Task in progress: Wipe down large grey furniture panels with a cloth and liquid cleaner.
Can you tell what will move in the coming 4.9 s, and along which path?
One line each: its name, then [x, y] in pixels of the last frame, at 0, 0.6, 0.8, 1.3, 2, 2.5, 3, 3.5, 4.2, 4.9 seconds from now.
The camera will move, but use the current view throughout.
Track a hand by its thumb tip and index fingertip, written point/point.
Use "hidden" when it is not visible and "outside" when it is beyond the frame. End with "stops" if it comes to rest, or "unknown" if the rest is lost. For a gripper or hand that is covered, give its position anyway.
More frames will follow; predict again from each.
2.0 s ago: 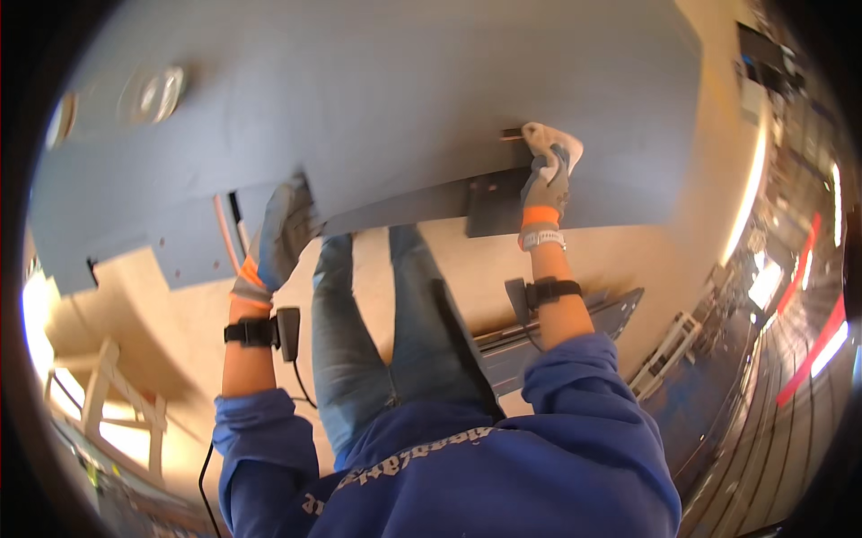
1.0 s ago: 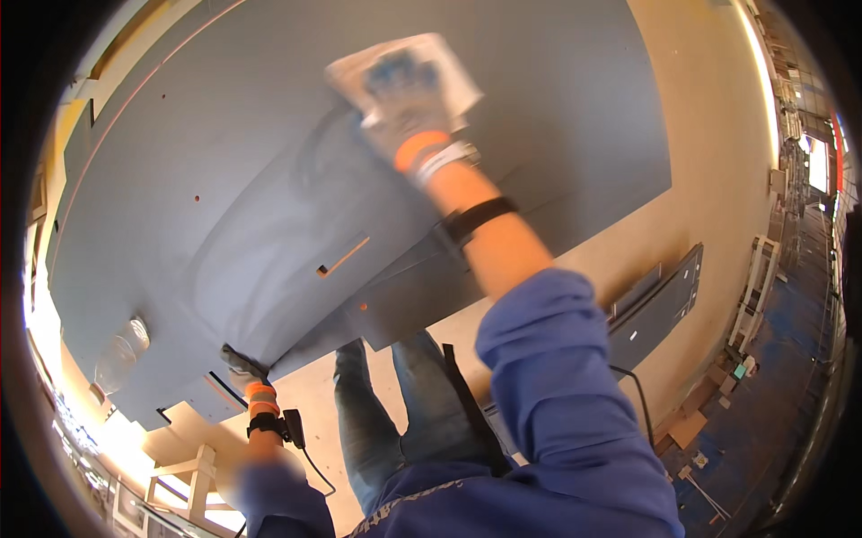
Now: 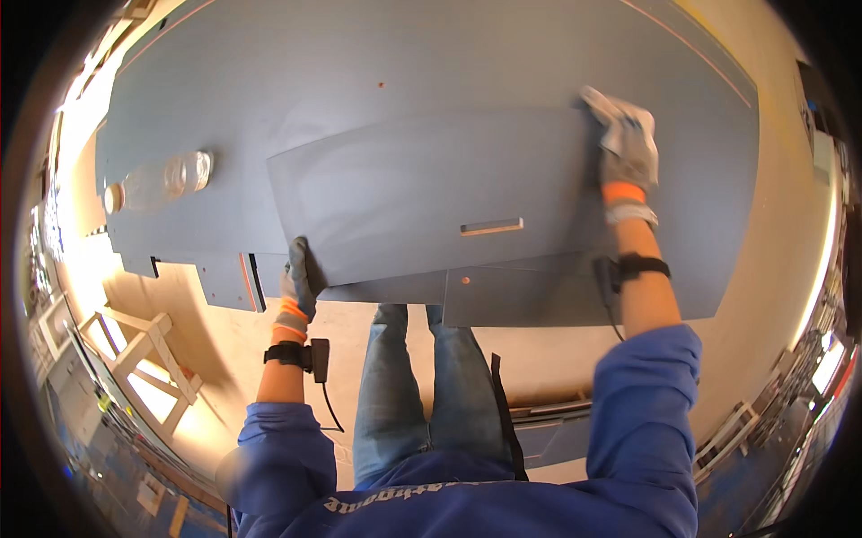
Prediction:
white wiping cloth: [622, 124] [571, 297] [601, 308] [571, 360] [517, 433] [469, 479] [458, 454] [491, 497] [499, 482] [527, 495]
grey panel with short slot: [438, 195] [454, 206] [479, 184] [601, 409] [439, 379] [526, 424] [504, 433] [528, 478] [545, 485] [561, 497]
left hand: [298, 241]/[311, 242] [309, 348]/[317, 315] [317, 430]/[316, 376] outside [194, 506]/[207, 444] [413, 406]/[427, 390] [523, 409]/[532, 386] [548, 490]/[566, 490] [571, 534]/[572, 529] [592, 524]/[588, 519]
right hand: [618, 123]/[617, 116] [612, 270]/[601, 274] [641, 292]/[627, 268] [690, 406]/[672, 380] [580, 413]/[560, 385] [509, 475]/[522, 465] [494, 457]/[502, 447] [510, 500]/[512, 493] [508, 491]/[504, 479] [533, 499]/[533, 491]

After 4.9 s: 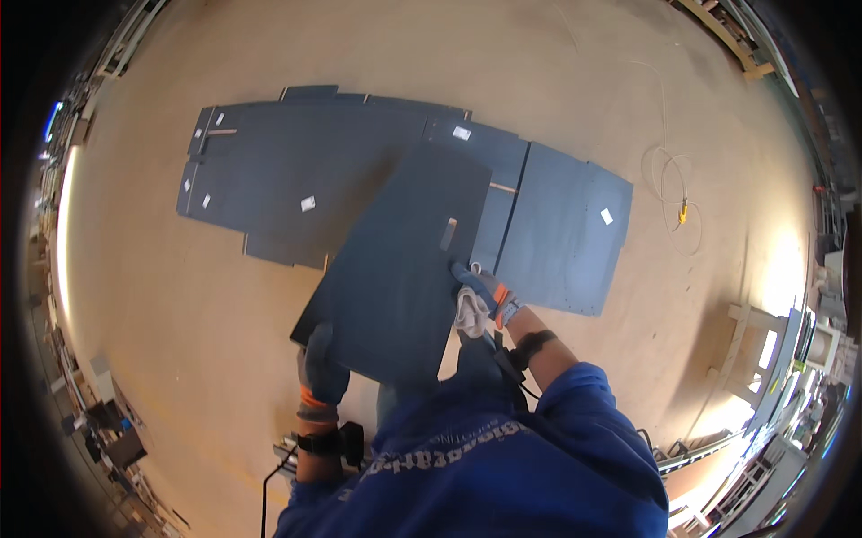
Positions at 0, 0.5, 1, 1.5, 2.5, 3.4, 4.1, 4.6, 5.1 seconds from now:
white wiping cloth: [471, 309] [463, 254] [464, 242] [465, 272] [513, 314] [497, 307] [478, 310] [481, 308] [463, 337]
grey panel with short slot: [397, 262] [412, 206] [419, 192] [429, 173] stops
plain grey panel: [552, 226] [552, 226] [552, 226] [552, 226] [526, 227] [511, 223] [503, 210] stops
left hand: [328, 329]/[340, 319] [347, 263]/[357, 248] [376, 245]/[381, 234] [384, 290]/[385, 292] [495, 264]/[508, 239] [483, 270]/[489, 242] [466, 263]/[479, 235] [472, 260]/[482, 235] [467, 249]/[469, 232]
right hand: [457, 264]/[455, 280] [448, 227]/[452, 236] [454, 220]/[458, 225] [451, 264]/[461, 260] [530, 297]/[521, 310] [513, 292]/[510, 302] [496, 291]/[486, 300] [497, 290]/[489, 298] [465, 325]/[464, 325]

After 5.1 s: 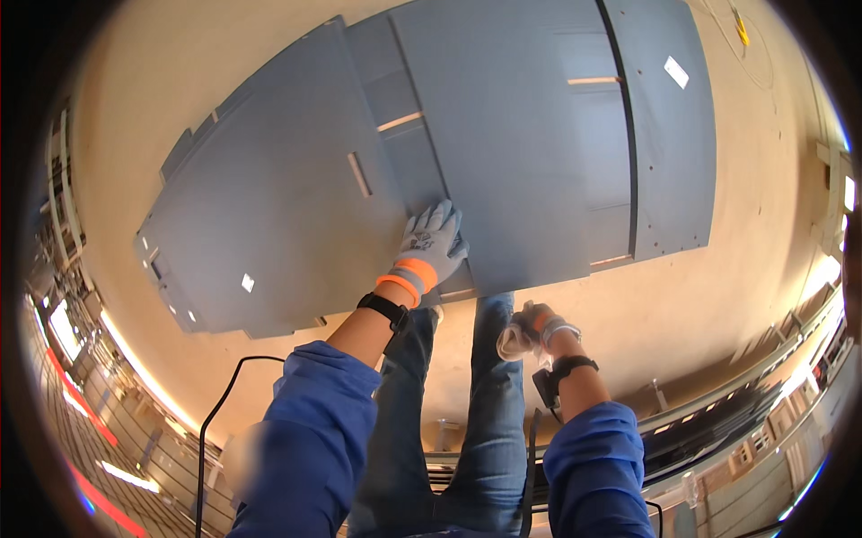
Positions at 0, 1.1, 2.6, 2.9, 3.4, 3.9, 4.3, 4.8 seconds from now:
white wiping cloth: [516, 340] [435, 292] [498, 444] [495, 483] hidden hidden hidden hidden
grey panel with short slot: [321, 182] [311, 216] [337, 265] stops
plain grey panel: [498, 141] [539, 131] stops
left hand: [456, 248]/[447, 212] [374, 280]/[356, 274] [310, 387]/[314, 387] [316, 354]/[317, 361] [477, 424]/[483, 413] [620, 384]/[601, 376] [699, 411]/[694, 408] [718, 387]/[714, 373]
right hand: [512, 324]/[513, 320] [423, 268]/[447, 253] [501, 435]/[507, 421] [502, 480]/[504, 468] unknown

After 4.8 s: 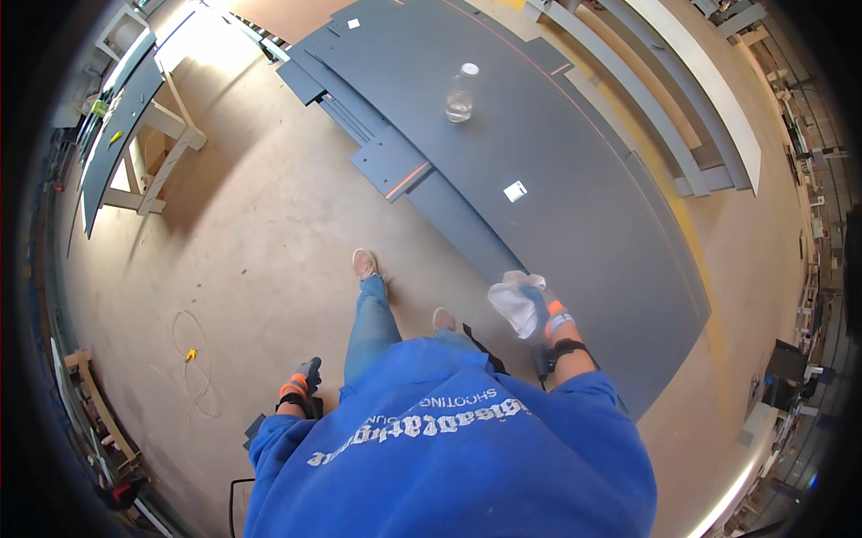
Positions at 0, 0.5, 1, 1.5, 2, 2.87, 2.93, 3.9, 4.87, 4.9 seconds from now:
white wiping cloth: hidden hidden [488, 236] [383, 260] [351, 271] [359, 295] [356, 293] [331, 330] [302, 412] [303, 414]
left hand: [316, 359]/[317, 367] [281, 227]/[268, 238] [375, 177]/[355, 188] [368, 186]/[357, 188] [371, 180]/[368, 183] [355, 180]/[357, 179] [354, 181]/[356, 180] [357, 154]/[351, 165] [430, 318]/[421, 310] [432, 322]/[423, 313]

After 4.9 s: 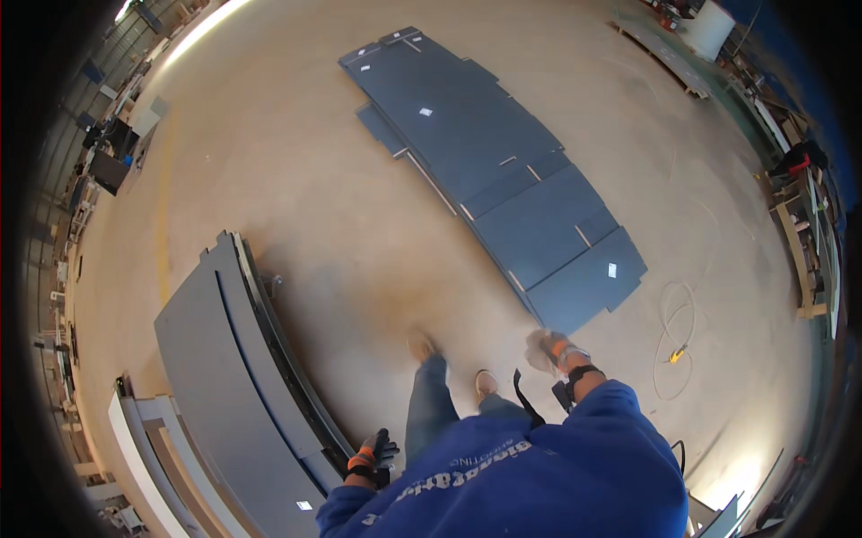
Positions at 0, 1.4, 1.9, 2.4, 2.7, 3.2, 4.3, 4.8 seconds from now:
white wiping cloth: [541, 351] [454, 216] [450, 215] [447, 174] [407, 135] [378, 97] [398, 95] [393, 90]
grey panel with short slot: [501, 190] [492, 173] [488, 171] [474, 137] [437, 103] [403, 72] [404, 84] [401, 81]
left hand: [381, 432]/[388, 441] [430, 183]/[425, 175] [439, 171]/[432, 176] [426, 138]/[416, 146] [390, 106]/[382, 114] [363, 80]/[355, 87] [372, 86]/[367, 78] [372, 81]/[373, 81]
right hand: [533, 348]/[540, 344] [457, 210]/[459, 220] [461, 210]/[456, 219] [453, 171]/[453, 172] [412, 133]/[411, 133] [380, 94]/[378, 98] [396, 92]/[400, 98] [388, 85]/[395, 94]

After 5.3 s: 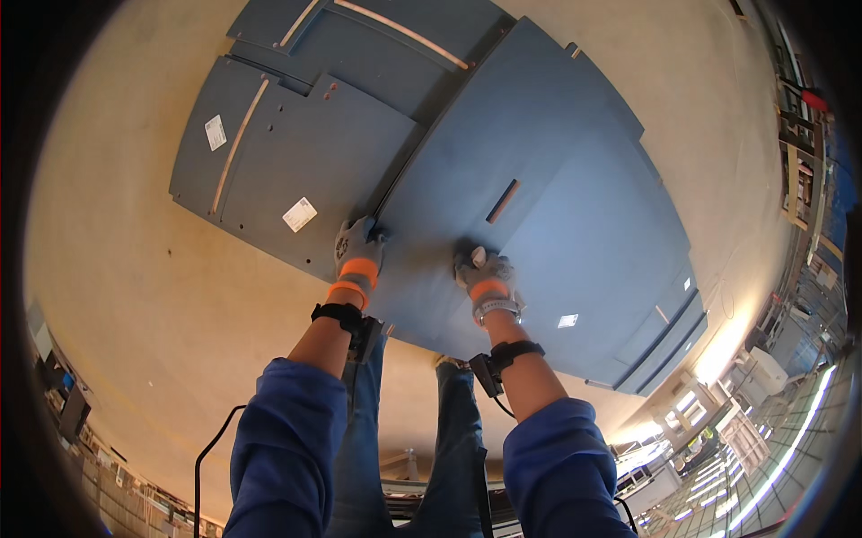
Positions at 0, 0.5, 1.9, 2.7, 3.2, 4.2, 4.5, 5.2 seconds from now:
white wiping cloth: [471, 260] [466, 267] [465, 270] [561, 425] [509, 480] [584, 447] [616, 409] [614, 386]
left hand: [375, 235]/[370, 220] [361, 237]/[363, 227] [353, 232]/[347, 221] [437, 422]/[422, 412] [442, 380]/[436, 379] [586, 403]/[582, 385] [609, 384]/[602, 368] [630, 369]/[613, 358]
right hand: [457, 264]/[480, 261] [456, 272]/[476, 263] [457, 278]/[468, 273] [555, 424]/[556, 418] [513, 476]/[511, 473] [596, 435]/[594, 431] [621, 404]/[626, 399] [619, 376]/[614, 373]

